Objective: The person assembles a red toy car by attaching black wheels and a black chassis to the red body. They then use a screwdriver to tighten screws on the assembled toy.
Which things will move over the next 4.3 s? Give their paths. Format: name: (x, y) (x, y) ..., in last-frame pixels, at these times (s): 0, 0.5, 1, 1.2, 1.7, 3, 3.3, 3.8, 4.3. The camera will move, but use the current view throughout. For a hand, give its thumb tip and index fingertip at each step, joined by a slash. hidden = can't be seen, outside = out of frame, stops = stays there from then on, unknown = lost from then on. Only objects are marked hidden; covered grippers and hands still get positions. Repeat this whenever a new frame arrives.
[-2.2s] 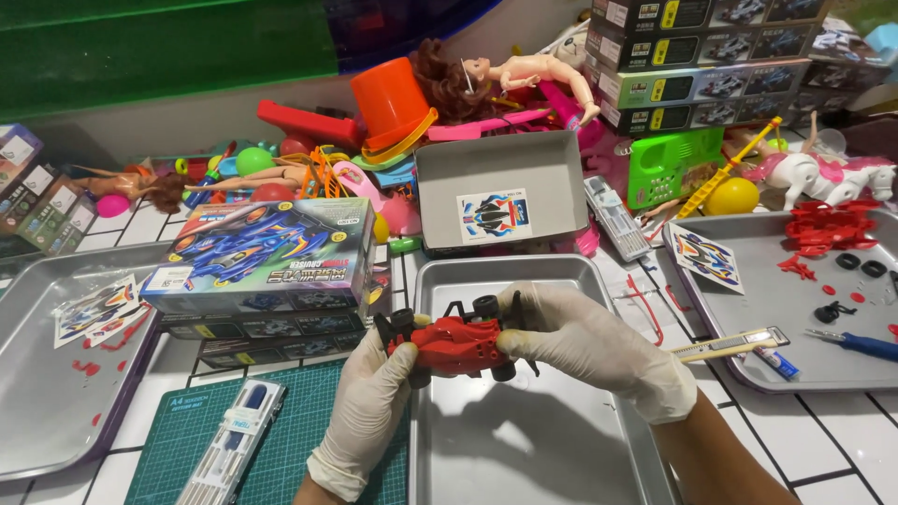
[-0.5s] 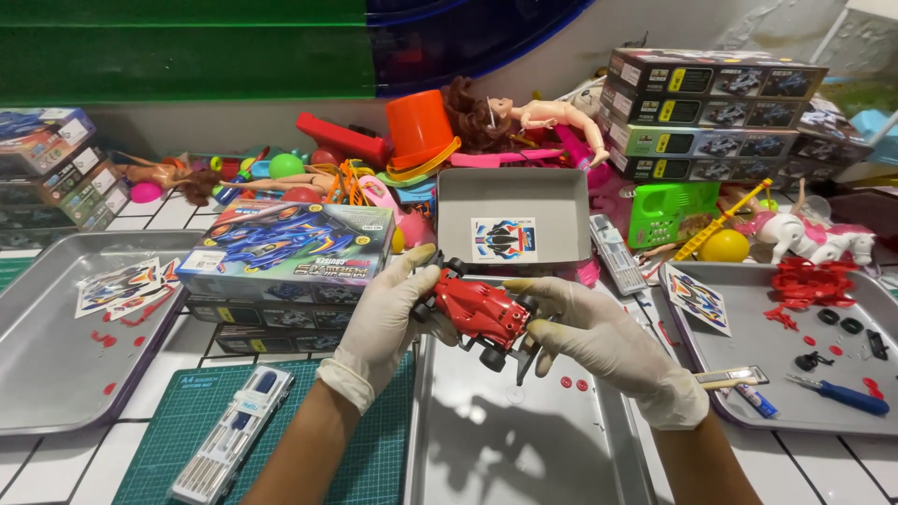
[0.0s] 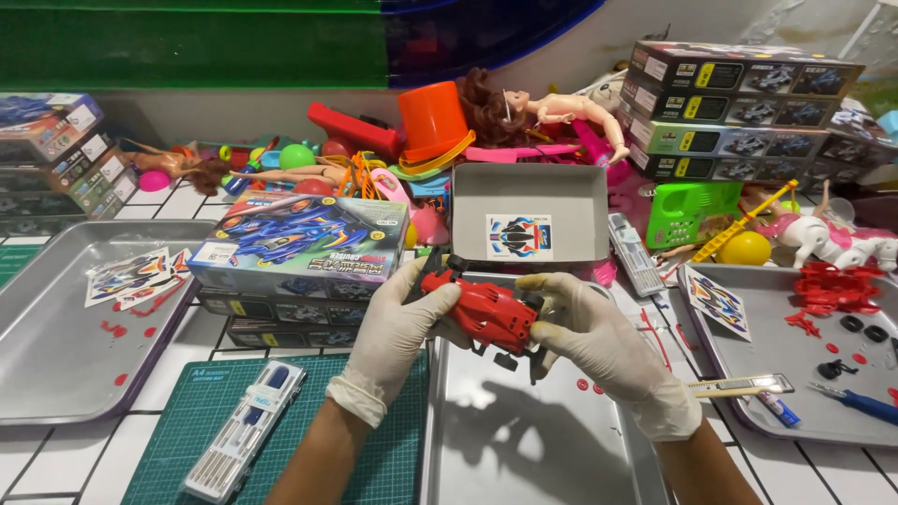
red and black toy car: (487, 313) (505, 305) (503, 377) (501, 361) (502, 342) (516, 343) (517, 340) (519, 342) (523, 346)
left hand: (465, 285)/(459, 261) (495, 307)/(470, 265) (538, 376)/(529, 356) (523, 354)/(518, 341) (506, 323)/(500, 309) (535, 365)/(514, 323) (534, 362)/(515, 321) (538, 368)/(517, 323) (540, 371)/(520, 324)
right hand: (521, 330)/(517, 279) (538, 311)/(538, 260) (527, 353)/(521, 302) (556, 315)/(565, 280) (587, 350)/(595, 335) (541, 316)/(536, 304) (552, 322)/(532, 299) (552, 323)/(535, 308) (553, 326)/(552, 299)

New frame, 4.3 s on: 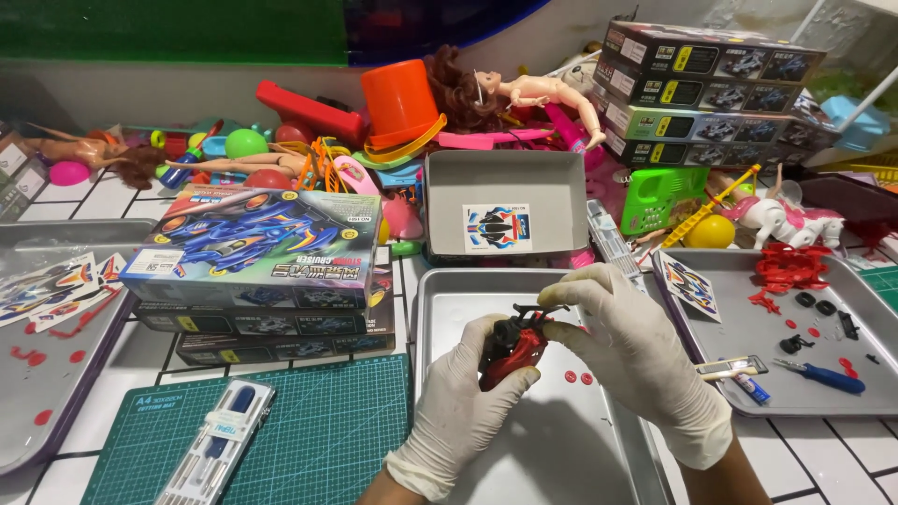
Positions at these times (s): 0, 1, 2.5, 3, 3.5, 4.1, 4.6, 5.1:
red and black toy car: (512, 348) (518, 356) (531, 363) (531, 369) (522, 362) (522, 358) stops
left hand: (532, 374)/(508, 325) (539, 382)/(516, 331) (540, 381)/(522, 336) (546, 394)/(528, 338) (541, 386)/(521, 337) (536, 376)/(512, 328) (536, 376)/(516, 327) (529, 367)/(512, 320)
right hand: (545, 327)/(544, 299) (549, 337)/(529, 301) (561, 326)/(544, 298) (555, 350)/(555, 336) (542, 337)/(539, 339) (558, 322)/(549, 317) (546, 331)/(530, 321) (543, 325)/(526, 315)

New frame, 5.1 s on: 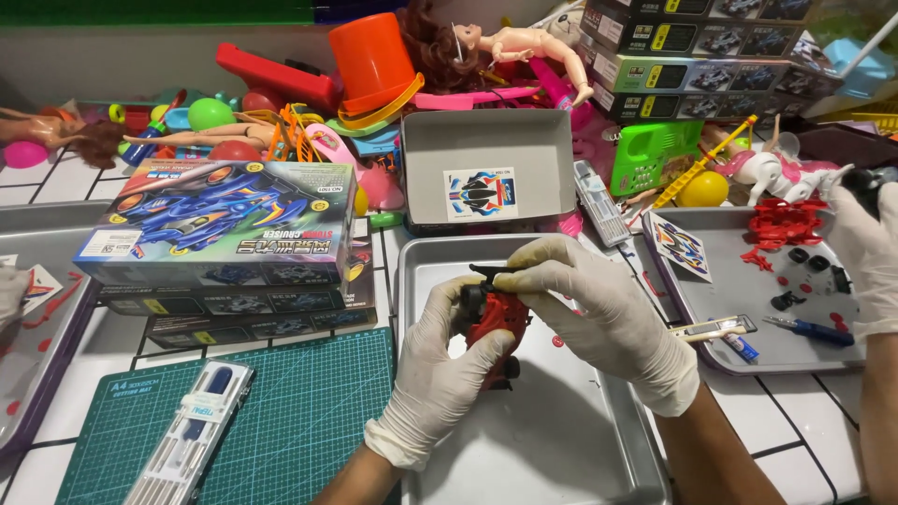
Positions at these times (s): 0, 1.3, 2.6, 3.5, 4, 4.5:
red and black toy car: (495, 325) (495, 333) (490, 324) (470, 325) (482, 337) (488, 337)
red rear wing piece: hidden hidden hidden (537, 257) (521, 283) (510, 290)
left hand: (507, 335)/(490, 288) (502, 331)/(493, 297) (502, 320)/(482, 289) (469, 296)/(434, 250) (486, 308)/(465, 282) (489, 319)/(476, 275)
right hand: (520, 292)/(501, 282) (516, 295)/(498, 284) (495, 321)/(497, 276) (555, 260)/(526, 237) (535, 282)/(526, 263) (518, 280)/(513, 279)

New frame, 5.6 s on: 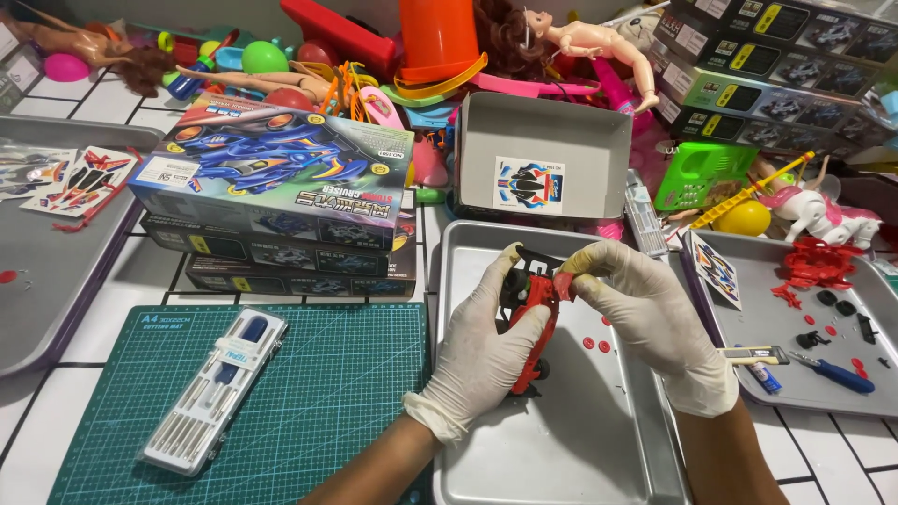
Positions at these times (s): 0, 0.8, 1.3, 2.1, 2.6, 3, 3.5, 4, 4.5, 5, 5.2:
red and black toy car: (530, 317) (521, 301) (522, 298) (527, 298) (529, 300) (521, 296) (523, 297) (520, 317) (548, 334) (542, 341) (539, 344)
red rear wing piece: (564, 285) (556, 280) (557, 281) (558, 285) (563, 291) (556, 285) (555, 286) (545, 283) (553, 277) (554, 289) (553, 294)
left hand: (544, 306)/(518, 247) (538, 307)/(509, 239) (536, 306)/(510, 233) (547, 315)/(525, 264) (542, 311)/(527, 267) (535, 305)/(521, 269) (547, 312)/(533, 275) (540, 304)/(523, 270) (561, 305)/(550, 277) (567, 317)/(552, 301) (553, 322)/(537, 307)
right hand: (572, 280)/(567, 278) (564, 276)/(560, 265) (564, 276)/(555, 275) (550, 286)/(557, 287) (553, 289)/(563, 290) (547, 285)/(559, 286) (545, 287)/(558, 285) (543, 284)/(545, 264) (561, 269)/(565, 267) (556, 278)/(562, 284) (551, 286)/(562, 293)

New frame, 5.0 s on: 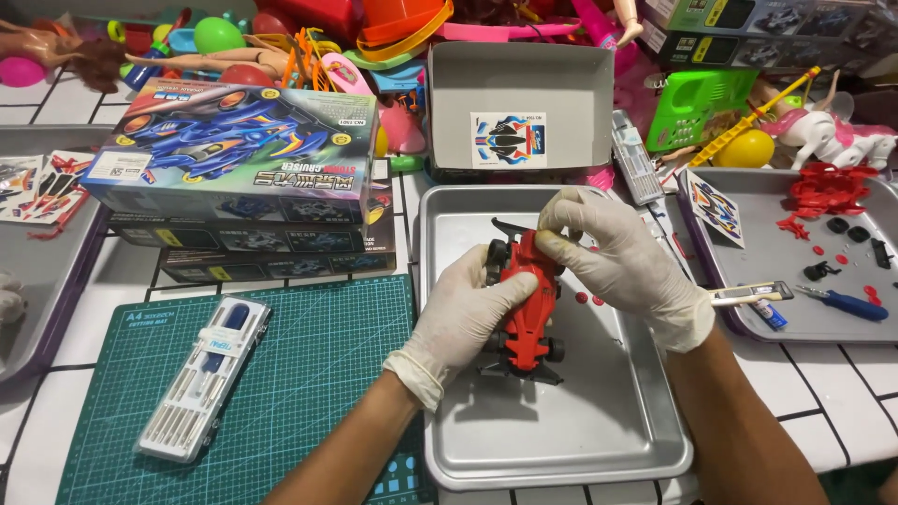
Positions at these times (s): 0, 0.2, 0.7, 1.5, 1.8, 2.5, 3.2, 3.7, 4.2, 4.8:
red and black toy car: (525, 303) (523, 307) (524, 298) (515, 261) (506, 285) (499, 301) (509, 304) (510, 299) (506, 297) (508, 305)
red rear wing piece: (532, 248) (532, 254) (540, 248) (557, 277) (544, 275) (527, 281) (528, 278) (531, 275) (521, 270) (523, 273)
left hand: (547, 276)/(533, 261) (536, 283)/(520, 269) (539, 276)/(521, 252) (531, 280)/(507, 236) (525, 290)/(486, 251) (523, 294)/(481, 232) (525, 292)/(493, 237) (527, 291)/(492, 231) (528, 292)/(481, 222) (521, 289)/(489, 228)
right hand: (533, 236)/(540, 242) (529, 246)/(542, 252) (553, 225)/(543, 233) (552, 305)/(589, 236) (540, 280)/(531, 297) (546, 293)/(544, 303) (537, 297)/(552, 311) (541, 293)/(555, 306) (539, 279)/(540, 288) (537, 284)/(547, 304)

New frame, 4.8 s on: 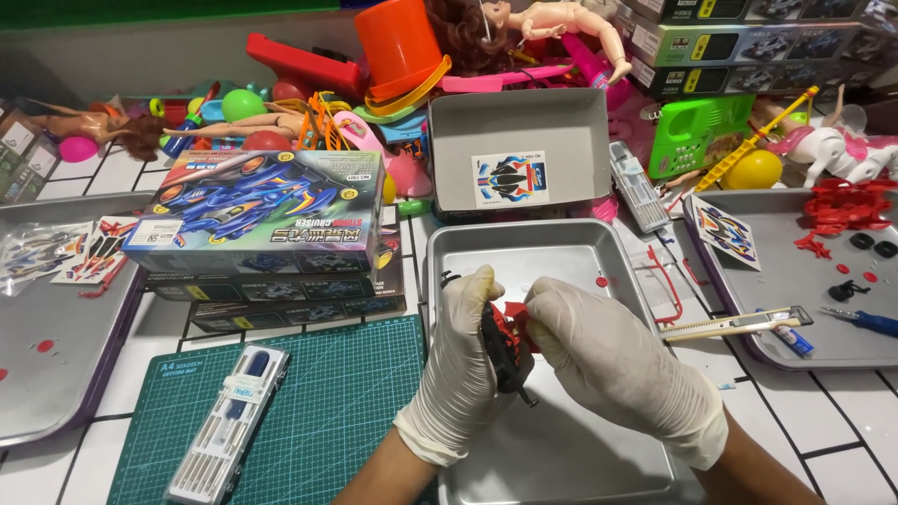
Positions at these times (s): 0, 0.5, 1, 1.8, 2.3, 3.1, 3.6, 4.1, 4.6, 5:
red and black toy car: (505, 345) (506, 343) (480, 313) (474, 309) (493, 329) (519, 338) (520, 344) (516, 340) (501, 323) (507, 330)
red rear wing piece: (516, 314) (517, 314) (511, 304) (470, 248) (503, 284) (517, 304) (514, 301) (505, 290) (487, 276) (496, 284)
small red roller disc: (602, 282) (602, 282) hidden hidden (572, 255) (556, 261) (549, 263) (539, 251) (512, 240) (518, 245)
left hand: (520, 327)/(480, 274) (522, 333)/(479, 272) (447, 238)/(496, 249) (499, 271)/(496, 250) (516, 307)/(497, 266) (525, 325)/(512, 278) (521, 317)/(512, 279) (511, 308)/(505, 263) (509, 288)/(481, 243) (507, 301)/(475, 253)
right hand: (530, 324)/(543, 343) (530, 327)/(543, 342) (584, 271)/(567, 269) (591, 255)/(598, 262) (573, 257)/(561, 238) (560, 262)/(563, 244) (561, 262)/(549, 256) (577, 245)/(564, 221) (604, 274)/(600, 258) (594, 265)/(594, 255)

